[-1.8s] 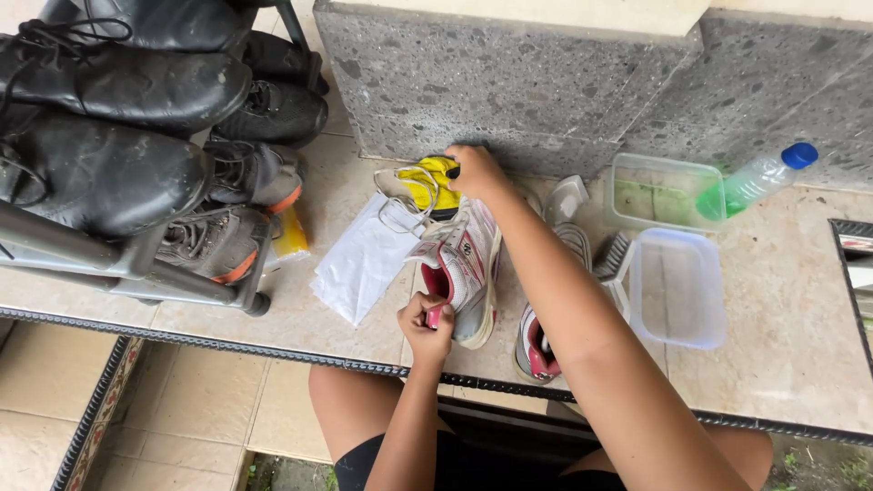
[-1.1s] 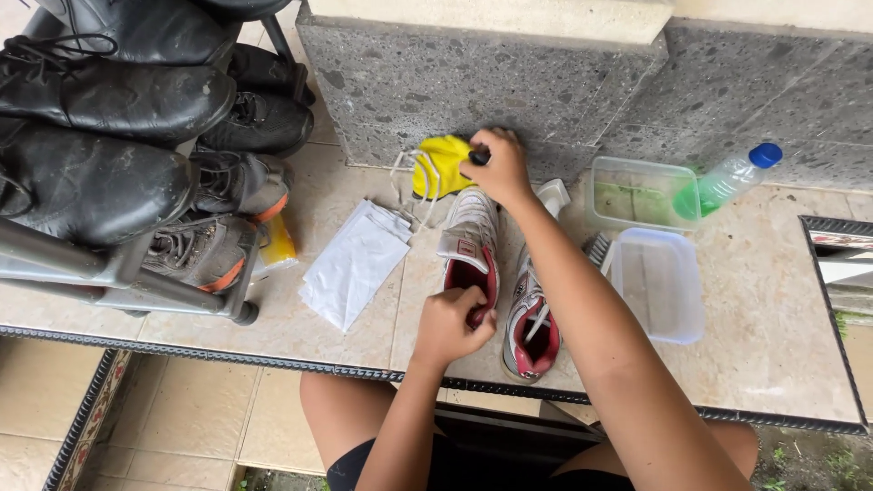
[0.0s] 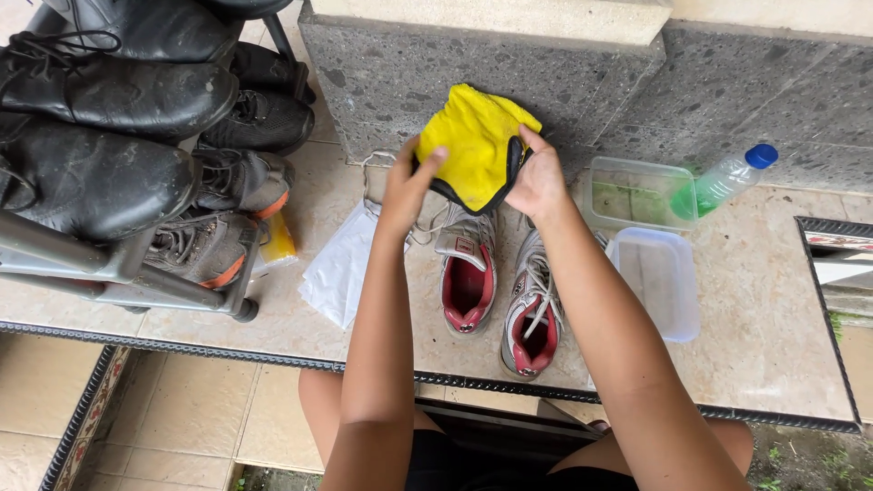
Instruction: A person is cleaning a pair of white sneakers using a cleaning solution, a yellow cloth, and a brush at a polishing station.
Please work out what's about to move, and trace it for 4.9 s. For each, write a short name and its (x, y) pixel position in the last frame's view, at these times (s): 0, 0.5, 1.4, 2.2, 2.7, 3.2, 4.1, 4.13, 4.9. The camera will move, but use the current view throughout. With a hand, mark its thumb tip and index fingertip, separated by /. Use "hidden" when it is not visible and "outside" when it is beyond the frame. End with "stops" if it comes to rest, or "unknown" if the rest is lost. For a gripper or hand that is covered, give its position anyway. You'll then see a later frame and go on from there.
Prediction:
yellow and grey cloth: (475, 147) (560, 172) (663, 280) (652, 267) (652, 264) (650, 264) (680, 287) (684, 285) (690, 269)
left hand: (449, 143)/(424, 133) (480, 197)/(474, 144) (644, 264)/(642, 231) (629, 288)/(640, 260) (622, 291)/(637, 260) (626, 290)/(635, 267) (660, 251)/(666, 237) (662, 250)/(667, 235) (701, 301)/(688, 242)
right hand: (515, 118)/(485, 127) (592, 183)/(586, 151) (679, 259)/(716, 239) (651, 292)/(650, 257) (647, 310)/(647, 260) (647, 309)/(644, 261) (699, 268)/(710, 245) (703, 267)/(713, 244) (726, 249)/(724, 240)

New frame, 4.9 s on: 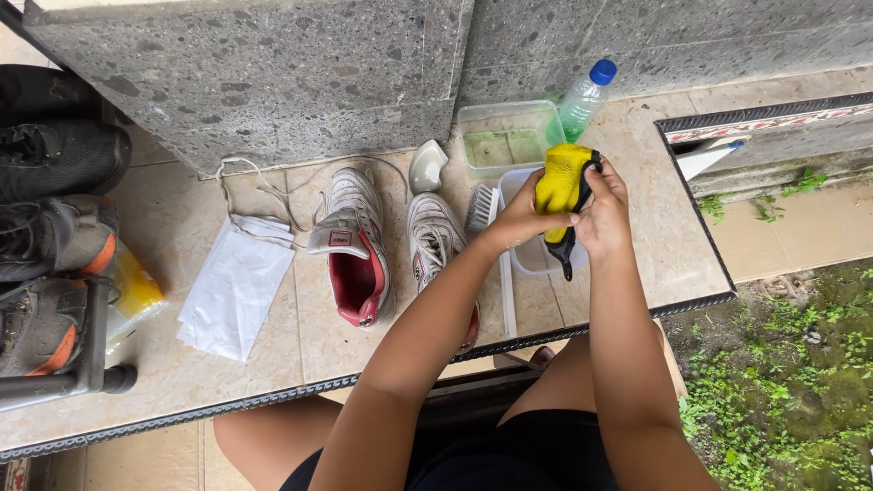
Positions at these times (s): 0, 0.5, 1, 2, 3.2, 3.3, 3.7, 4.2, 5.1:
yellow and grey cloth: (563, 195) (561, 195) (583, 189) (557, 201) (548, 204) stops
left hand: (578, 223)/(560, 169) (574, 209)/(564, 165) (567, 230)/(559, 192) (541, 167)/(555, 180) (535, 181)/(542, 183) (535, 182)/(543, 184) (537, 187)/(549, 191) (537, 191)/(552, 197) (538, 195)/(553, 203)
right hand: (589, 168)/(585, 159) (591, 190)/(599, 157) (606, 146)/(593, 154) (576, 185)/(568, 181) (558, 188)/(542, 190) (558, 191)/(541, 191) (563, 196)/(545, 192) (562, 197)/(539, 184) (566, 195)/(549, 207)

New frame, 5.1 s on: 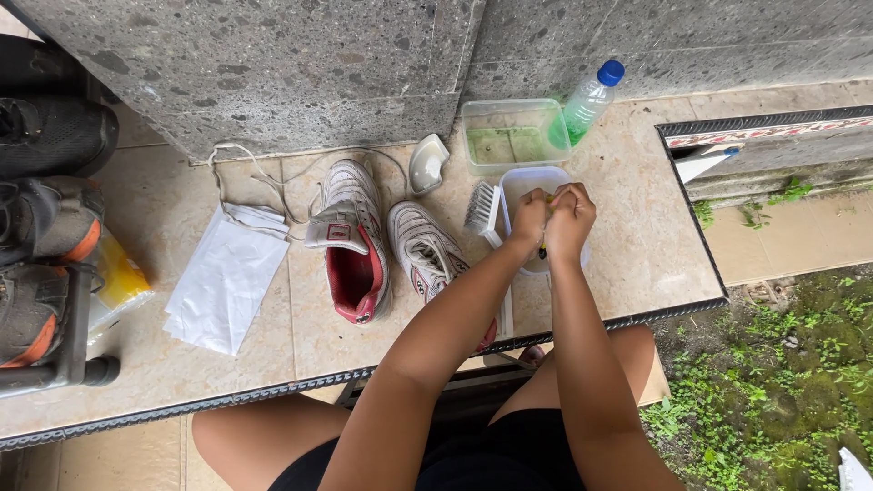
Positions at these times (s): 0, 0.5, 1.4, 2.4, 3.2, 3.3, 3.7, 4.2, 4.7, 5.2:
yellow and grey cloth: (548, 209) (548, 211) (552, 214) (558, 176) (411, 169) (405, 167) (356, 166) (371, 173) (404, 153) (502, 147)
left hand: (538, 195)/(552, 204) (538, 197)/(552, 205) (541, 197)/(556, 206) (527, 167)/(517, 141) (388, 148)/(394, 138) (393, 178)/(394, 157) (325, 133)/(340, 126) (373, 153)/(362, 150) (267, 121)/(267, 130) (353, 268)/(345, 198)
right hand: (568, 197)/(552, 208) (566, 198)/(553, 217) (569, 202)/(558, 221) (611, 167)/(592, 160) (428, 128)/(440, 113) (429, 116)/(447, 111) (355, 191)/(373, 153) (374, 165)/(388, 162) (475, 125)/(446, 120) (551, 125)/(503, 87)

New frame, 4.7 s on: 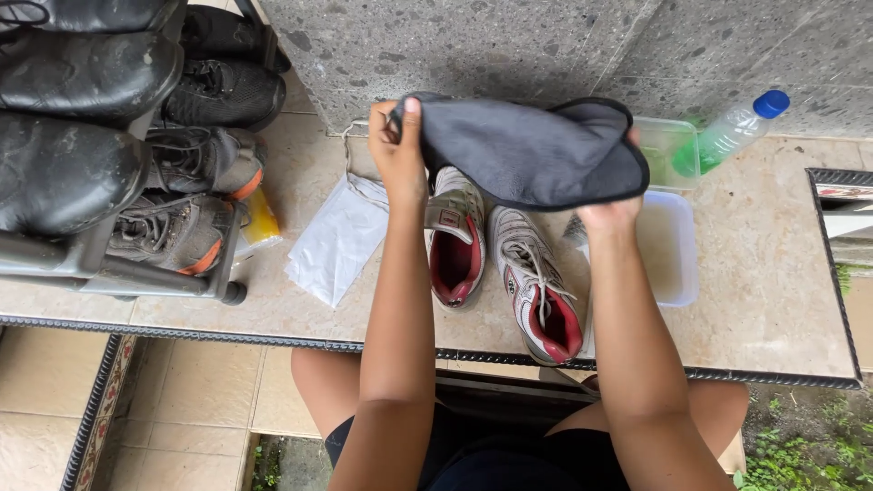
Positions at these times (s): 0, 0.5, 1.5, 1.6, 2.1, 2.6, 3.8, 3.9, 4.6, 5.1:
white and red sneaker without laces: (456, 235) (456, 235) (445, 202) (441, 194) (448, 191) (449, 203) (446, 202) stops
yellow and grey cloth: (525, 153) (631, 162) (513, 174) (507, 173) (525, 176) (476, 167) (468, 154) (466, 162) (461, 170) (460, 169)
left hand: (407, 105)/(405, 113) (454, 253)/(459, 187) (454, 189)/(465, 178) (444, 175)/(455, 167) (427, 182)/(434, 174) (388, 183)/(447, 167) (397, 165)/(444, 168) (396, 167)/(441, 173) (396, 169)/(433, 178) (400, 164)/(430, 172)
right hand: (605, 136)/(575, 126) (693, 147)/(647, 101) (565, 140)/(523, 129) (553, 141)/(512, 133) (565, 141)/(562, 147) (431, 197)/(433, 174) (417, 169)/(438, 154) (410, 190)/(429, 176) (414, 236)/(427, 192) (405, 221)/(428, 181)

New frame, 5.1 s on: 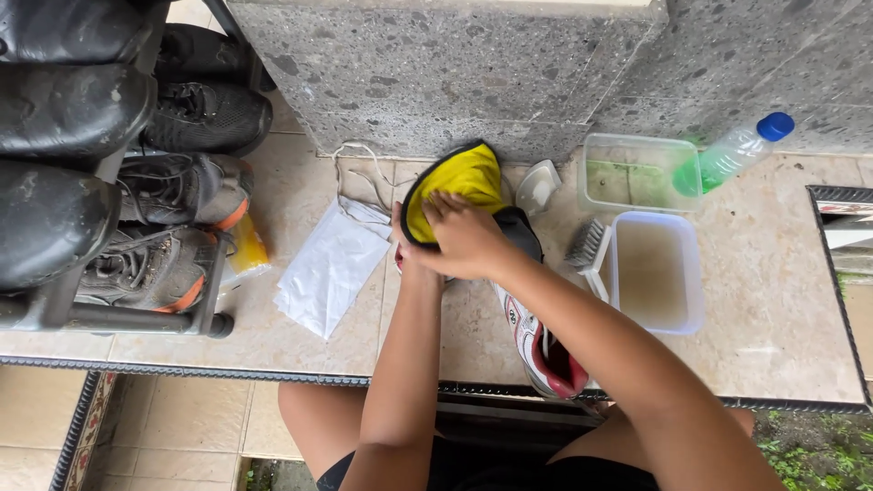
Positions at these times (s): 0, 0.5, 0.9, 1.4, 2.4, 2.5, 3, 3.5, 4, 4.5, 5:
white and red sneaker without laces: (436, 225) (446, 211) (434, 213) (428, 233) (432, 241) (427, 250) (410, 226) (439, 225) (445, 207) (454, 223) (452, 215)
yellow and grey cloth: (458, 194) (519, 201) (483, 202) (502, 174) (499, 176) (484, 190) (479, 191) (469, 154) (488, 174) (501, 183) (456, 230)
left hand: (395, 186)/(426, 191) (388, 214)/(443, 197) (373, 219)/(441, 191) (402, 215)/(466, 193) (447, 254)/(441, 222) (436, 260)/(438, 223) (337, 269)/(408, 209) (357, 260)/(437, 212) (380, 244)/(423, 207) (408, 218)/(452, 207) (382, 191)/(446, 183)
right hand: (401, 250)/(424, 205) (552, 173)/(540, 158) (460, 242)/(459, 194) (467, 202)/(467, 145) (477, 187)/(469, 159) (459, 206)/(443, 186) (531, 187)/(502, 151) (466, 175)/(470, 135) (484, 172)/(469, 149) (521, 171)/(502, 178) (454, 256)/(440, 214)

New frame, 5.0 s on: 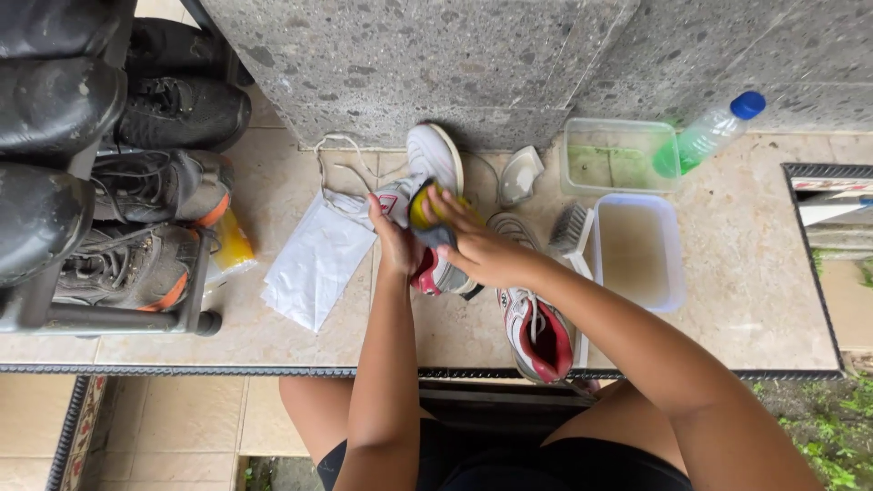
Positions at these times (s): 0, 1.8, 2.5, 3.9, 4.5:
white and red sneaker without laces: (435, 205) (431, 236) (435, 231) (447, 245) (441, 217)
yellow and grey cloth: (439, 218) (431, 179) (439, 159) (453, 170) (457, 197)
left hand: (364, 183)/(429, 173) (411, 161)/(414, 162) (407, 182)/(438, 158) (426, 155)/(438, 173) (422, 202)/(419, 191)
right hand: (439, 244)/(423, 203) (405, 194)/(434, 155) (407, 175)/(439, 136) (420, 177)/(433, 145) (422, 212)/(450, 179)

